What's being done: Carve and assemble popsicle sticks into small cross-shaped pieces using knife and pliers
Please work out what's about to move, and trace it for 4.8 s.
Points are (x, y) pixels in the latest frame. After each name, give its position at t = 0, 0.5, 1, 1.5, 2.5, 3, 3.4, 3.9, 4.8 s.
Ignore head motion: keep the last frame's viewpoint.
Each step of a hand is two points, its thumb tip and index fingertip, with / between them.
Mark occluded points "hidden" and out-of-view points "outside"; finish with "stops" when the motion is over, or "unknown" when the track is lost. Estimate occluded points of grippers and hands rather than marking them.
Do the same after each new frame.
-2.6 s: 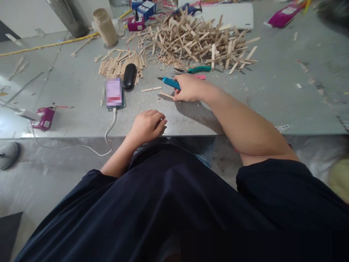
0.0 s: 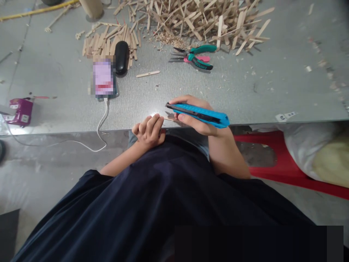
blue utility knife: (198, 115) (197, 118) (197, 118) (197, 117) (208, 112) (206, 118) (205, 121) (204, 122) (202, 124)
left hand: (161, 129)/(159, 119) (161, 130)/(160, 116) (164, 130)/(165, 118) (168, 134)/(175, 126) (168, 135)/(178, 125) (169, 135)/(179, 126) (168, 136)/(177, 126) (170, 135)/(174, 126) (171, 135)/(174, 126)
right hand: (176, 118)/(168, 107) (174, 123)/(167, 109) (173, 123)/(167, 108) (173, 122)/(168, 108) (177, 111)/(173, 109) (178, 117)/(172, 115) (176, 119)/(172, 116) (175, 120)/(171, 118) (173, 121)/(170, 120)

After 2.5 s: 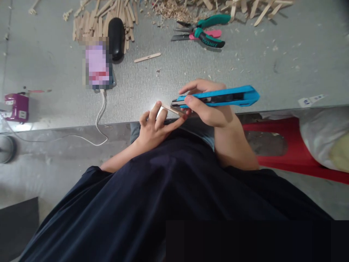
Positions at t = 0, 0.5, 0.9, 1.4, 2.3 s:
blue utility knife: (217, 98) (214, 106) (213, 109) (211, 111) (209, 113)
right hand: (181, 99)/(176, 97) (181, 106)/(175, 104) (179, 109)/(175, 105) (178, 110)/(174, 108) (176, 111)/(172, 110)

